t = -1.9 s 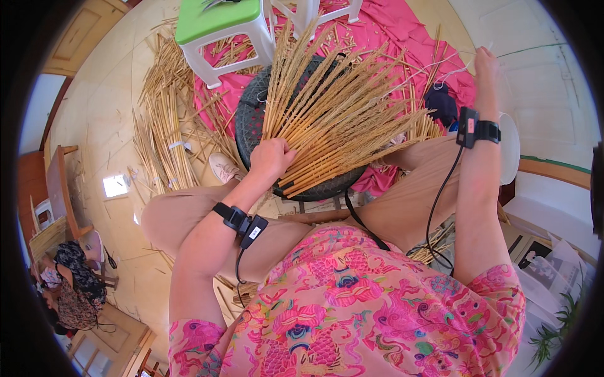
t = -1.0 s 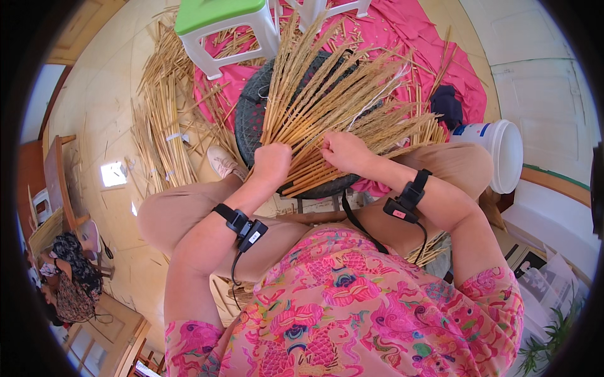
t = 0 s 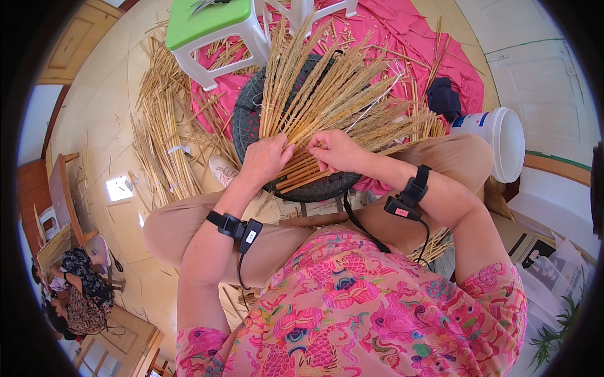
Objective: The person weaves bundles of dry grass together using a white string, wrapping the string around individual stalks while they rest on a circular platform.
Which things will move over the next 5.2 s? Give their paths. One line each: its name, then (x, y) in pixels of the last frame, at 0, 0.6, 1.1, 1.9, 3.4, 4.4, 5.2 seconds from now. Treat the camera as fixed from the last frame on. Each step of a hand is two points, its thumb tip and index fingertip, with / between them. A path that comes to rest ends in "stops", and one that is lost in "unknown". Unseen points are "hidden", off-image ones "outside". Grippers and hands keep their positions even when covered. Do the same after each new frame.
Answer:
fan-shaped bundle of dry grass: (319, 117) (319, 117) (320, 114) (320, 113) (321, 107) (324, 100) (325, 124)
white string: (370, 106) (370, 104) (366, 102) (363, 102) (368, 95) (375, 65) (313, 66)
left hand: (291, 146)/(281, 147) (294, 147)/(284, 146) (295, 149)/(287, 148) (296, 149)/(287, 147) (296, 145)/(287, 142) (298, 140)/(289, 138) (299, 146)/(290, 144)
right hand: (311, 151)/(311, 154) (310, 150)/(311, 154) (307, 144)/(308, 145) (309, 145)/(309, 145) (289, 123)/(295, 124) (295, 123)/(298, 121) (318, 63)/(322, 70)

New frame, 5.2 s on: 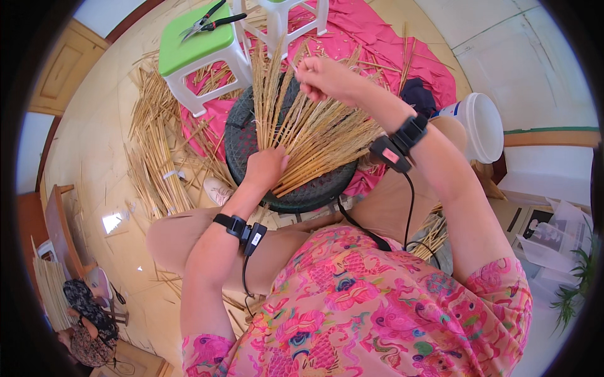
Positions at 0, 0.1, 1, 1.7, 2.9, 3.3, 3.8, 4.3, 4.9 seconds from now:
fan-shaped bundle of dry grass: (310, 134) (309, 136) (314, 125) (313, 125) (308, 129) (307, 124) (304, 121) (302, 121) (300, 118)
white string: (293, 80) (303, 113) (322, 111) (375, 69) (327, 100) stops
left hand: (288, 157)/(279, 157) (287, 159)/(277, 158) (287, 165)/(277, 155) (286, 162)/(277, 154) (277, 155)/(270, 152) (266, 141)/(249, 138) (262, 147)/(259, 142) (248, 143)/(238, 129) (276, 153)/(269, 152)
right hand: (297, 77)/(301, 83) (311, 108)/(312, 112) (368, 78)/(371, 80) (422, 37)/(421, 39) (314, 139)/(317, 138) (298, 154)/(305, 154) (306, 151)/(312, 152) (290, 152)/(294, 151) (282, 130)/(284, 137)

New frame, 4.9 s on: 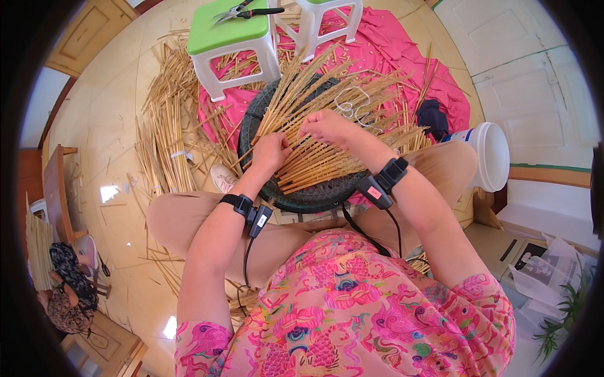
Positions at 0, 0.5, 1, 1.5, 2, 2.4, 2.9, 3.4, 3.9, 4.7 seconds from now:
white string: (351, 106) (345, 113) (349, 122) (360, 108) (353, 99) (349, 88) (323, 99) (333, 94) stops
left hand: (290, 151)/(283, 149) (291, 151)/(286, 145) (301, 146)/(298, 141) (302, 143)/(299, 140) (296, 139)/(294, 139) (287, 138)/(286, 139) (286, 144)/(282, 141) (283, 158)/(278, 154) (290, 153)/(302, 133) (291, 157)/(292, 136)
right hand: (301, 129)/(302, 136) (346, 148)/(345, 150) (355, 90)/(363, 89) (384, 64)/(381, 68) (419, 70)/(409, 70) (437, 61)/(414, 42) (376, 51)/(379, 45) (314, 151)/(315, 147) (311, 156)/(312, 151) (301, 155)/(304, 159)

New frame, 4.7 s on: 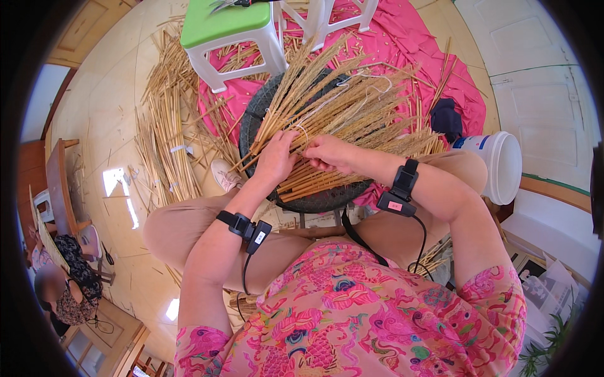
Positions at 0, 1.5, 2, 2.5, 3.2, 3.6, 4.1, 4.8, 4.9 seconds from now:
fan-shaped bundle of dry grass: (326, 121) (330, 129) (331, 130) (330, 130) (326, 145) (326, 145) (326, 145) (327, 134) (327, 134)
white string: (338, 94) hidden hidden (415, 165) (337, 123) (344, 114) (345, 125) (369, 103) (369, 103)
left hand: (295, 157)/(296, 135) (291, 151)/(286, 142) (291, 146)/(287, 140) (305, 141)/(302, 132) (322, 148)/(325, 158) (304, 114)/(311, 131) (294, 108)/(303, 121) (276, 151)/(273, 150) (276, 150)/(273, 148)

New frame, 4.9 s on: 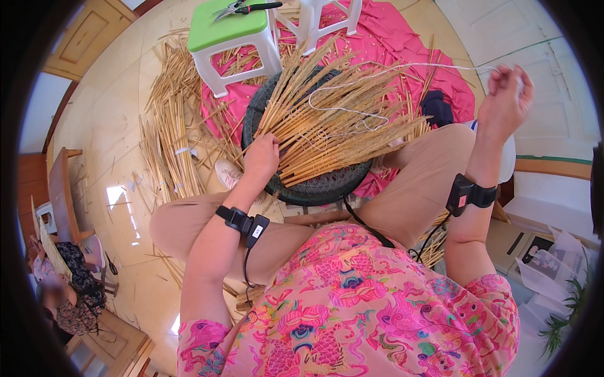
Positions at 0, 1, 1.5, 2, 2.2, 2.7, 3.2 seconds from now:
white string: (359, 87) (346, 108) stops
left hand: (276, 143)/(274, 142) (284, 150)/(276, 148) (288, 147)/(278, 146) (289, 146)/(280, 146) (291, 146)/(281, 146) (292, 149)/(284, 148) (290, 150)/(284, 152)
right hand: (509, 68)/(508, 66) (311, 136)/(312, 136) (309, 149)/(309, 152) (307, 150)/(307, 152) (308, 147)/(308, 151) (304, 144)/(304, 146) (297, 127)/(299, 122)

